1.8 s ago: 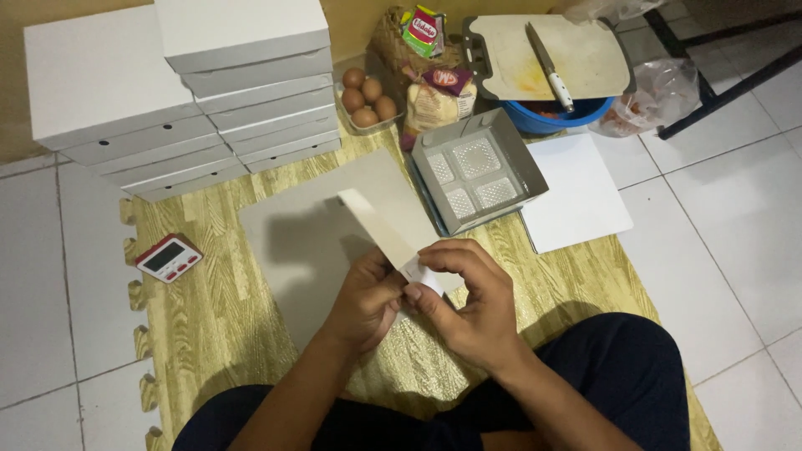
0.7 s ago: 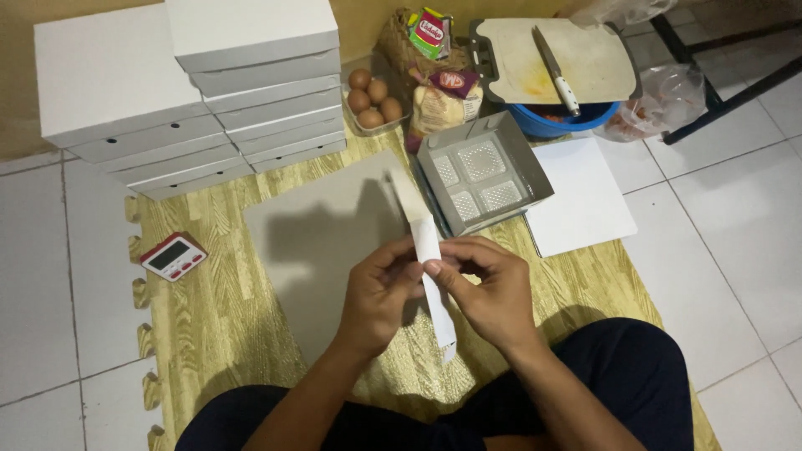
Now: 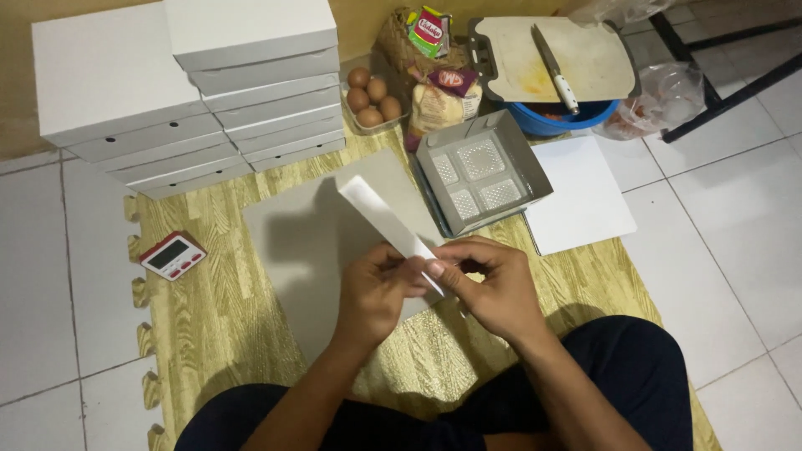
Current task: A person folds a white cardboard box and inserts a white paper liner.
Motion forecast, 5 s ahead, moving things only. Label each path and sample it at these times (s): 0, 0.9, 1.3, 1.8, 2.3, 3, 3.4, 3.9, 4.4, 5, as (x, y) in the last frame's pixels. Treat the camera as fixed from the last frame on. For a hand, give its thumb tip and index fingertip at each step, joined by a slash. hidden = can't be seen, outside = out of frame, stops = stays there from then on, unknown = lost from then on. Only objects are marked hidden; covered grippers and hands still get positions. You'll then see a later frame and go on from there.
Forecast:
left hand: (417, 259)/(416, 264) (377, 239)/(377, 240) (369, 236)/(367, 236) (408, 247)/(415, 253) (432, 266)/(426, 255) (429, 265)/(427, 249) (430, 259)/(426, 242) (434, 265)/(428, 247) (427, 265)/(421, 253) (428, 274)/(428, 260)
right hand: (430, 271)/(432, 254) (572, 293)/(485, 231) (457, 268)/(462, 212) (465, 237)/(461, 232) (445, 258)/(442, 257) (462, 250)/(460, 249) (450, 254)/(446, 252) (459, 253)/(457, 252) (446, 259)/(446, 260) (447, 270)/(445, 267)

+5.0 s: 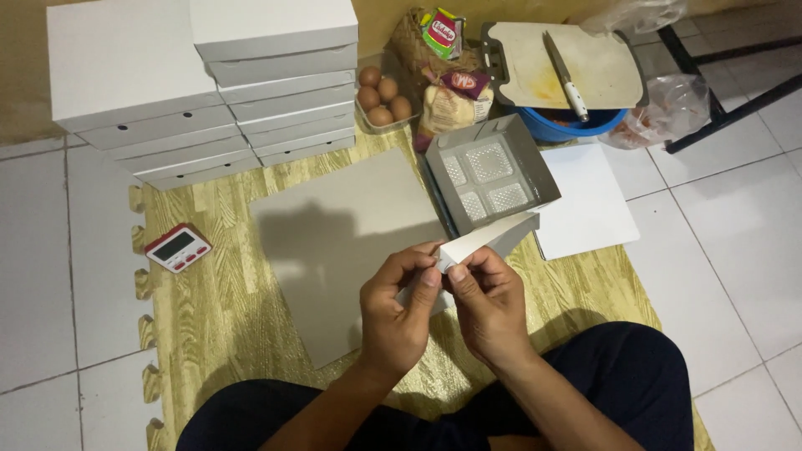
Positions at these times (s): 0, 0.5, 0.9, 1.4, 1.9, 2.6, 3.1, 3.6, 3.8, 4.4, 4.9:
left hand: (437, 278)/(437, 264) (442, 279)/(440, 267) (442, 275)/(439, 267) (440, 277)/(438, 273) (446, 285)/(446, 285) (458, 294)/(449, 250) (467, 305)/(448, 251) (476, 314)/(454, 256) (468, 306)/(454, 244) (460, 303)/(445, 251) (439, 310)/(444, 269)
right hand: (455, 275)/(453, 272) (454, 276)/(453, 274) (462, 270)/(453, 269) (450, 276)/(440, 261) (450, 277)/(441, 265) (452, 290)/(440, 272) (452, 284)/(432, 267) (463, 290)/(439, 284) (456, 292)/(435, 280) (444, 293)/(438, 301) (449, 305)/(437, 319)

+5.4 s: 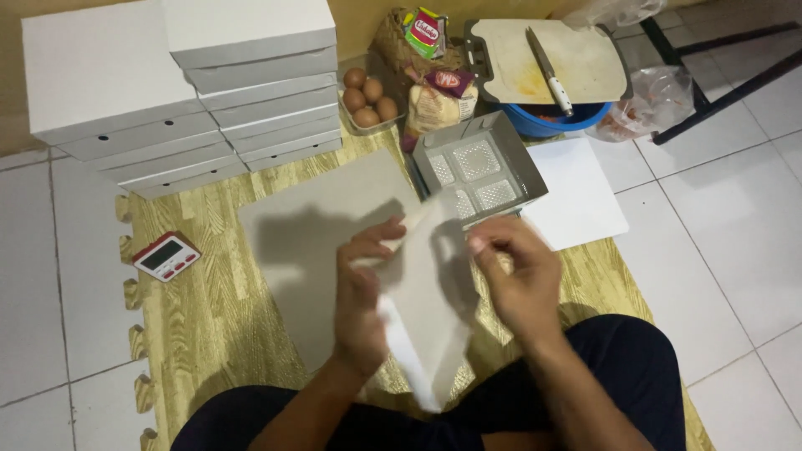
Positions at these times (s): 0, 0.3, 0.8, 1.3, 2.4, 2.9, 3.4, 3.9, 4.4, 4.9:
left hand: (360, 272)/(395, 258) (312, 236)/(359, 233) (365, 237)/(382, 213) (392, 259)/(403, 253) (402, 273)/(403, 266) (421, 288)/(422, 266) (398, 272)/(404, 257) (419, 275)/(422, 249) (416, 269)/(413, 250) (421, 271)/(410, 260)
right hand: (472, 247)/(470, 245) (482, 235)/(481, 214) (473, 255)/(463, 225) (447, 284)/(437, 259) (440, 287)/(420, 274) (447, 276)/(437, 254) (433, 290)/(424, 257) (439, 282)/(441, 247) (443, 281)/(440, 269) (443, 275)/(438, 263)

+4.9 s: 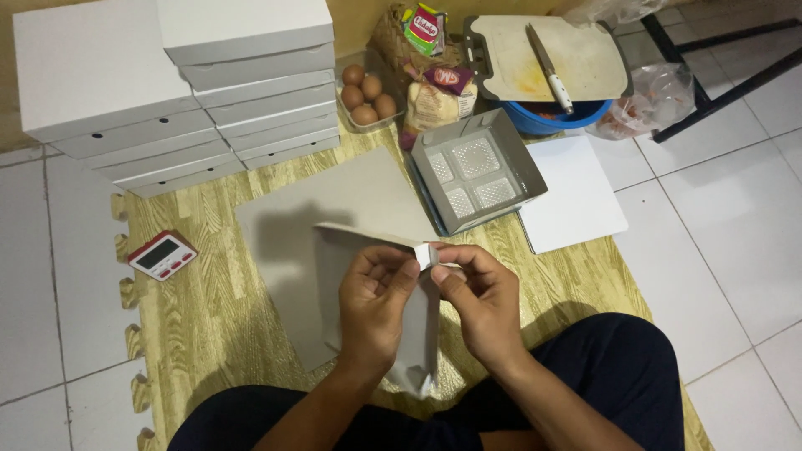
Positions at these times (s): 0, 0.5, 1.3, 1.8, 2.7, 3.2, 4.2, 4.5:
left hand: (415, 272)/(404, 260) (388, 282)/(393, 286) (414, 290)/(420, 289) (424, 295)/(422, 297) (401, 254)/(388, 257) (418, 266)/(420, 266) (423, 274)/(422, 276) (418, 275)/(418, 274)
right hand: (437, 276)/(433, 263) (443, 265)/(434, 263) (430, 298)/(434, 295) (432, 303)/(433, 305) (451, 263)/(445, 259) (448, 262)/(443, 261) (433, 275)/(432, 268) (432, 281)/(431, 272)

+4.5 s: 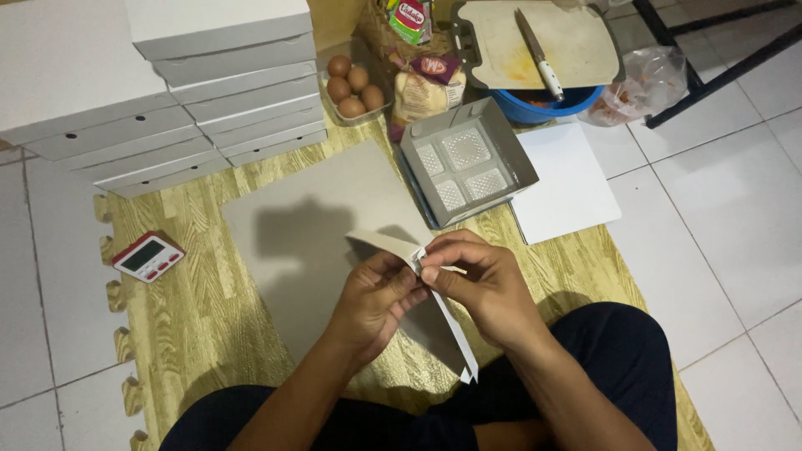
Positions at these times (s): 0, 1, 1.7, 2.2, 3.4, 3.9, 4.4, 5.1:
left hand: (410, 269)/(410, 268) (409, 273)/(411, 273) (409, 277)/(415, 278) (439, 288)/(421, 263) (403, 259)/(407, 271) (366, 239)/(372, 244) (420, 281)/(408, 310) (405, 268)/(398, 244)
right hand: (423, 275)/(423, 266) (406, 289)/(420, 273) (420, 274)/(420, 245) (430, 259)/(428, 248) (420, 260)/(417, 257) (449, 260)/(428, 239) (444, 262)/(449, 226) (449, 257)/(446, 255)

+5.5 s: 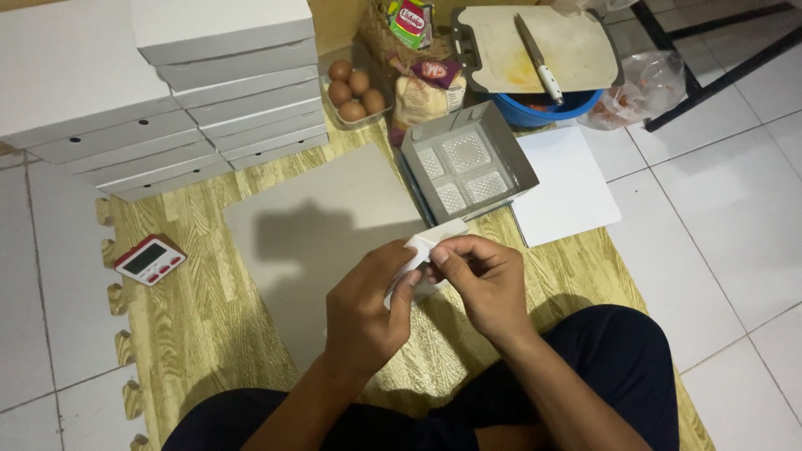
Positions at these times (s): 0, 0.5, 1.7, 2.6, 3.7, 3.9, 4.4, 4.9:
left hand: (410, 278)/(411, 250) (404, 273)/(402, 247) (416, 284)/(419, 268) (413, 278)/(413, 268) (426, 291)/(419, 252) (428, 292)/(420, 251) (440, 307)/(429, 236) (425, 294)/(410, 245)
right hand: (438, 256)/(431, 255) (427, 262)/(422, 259) (430, 276)/(423, 278) (430, 275)/(420, 276) (420, 281)/(399, 263) (423, 287)/(408, 269) (436, 286)/(413, 274) (414, 285)/(421, 303)

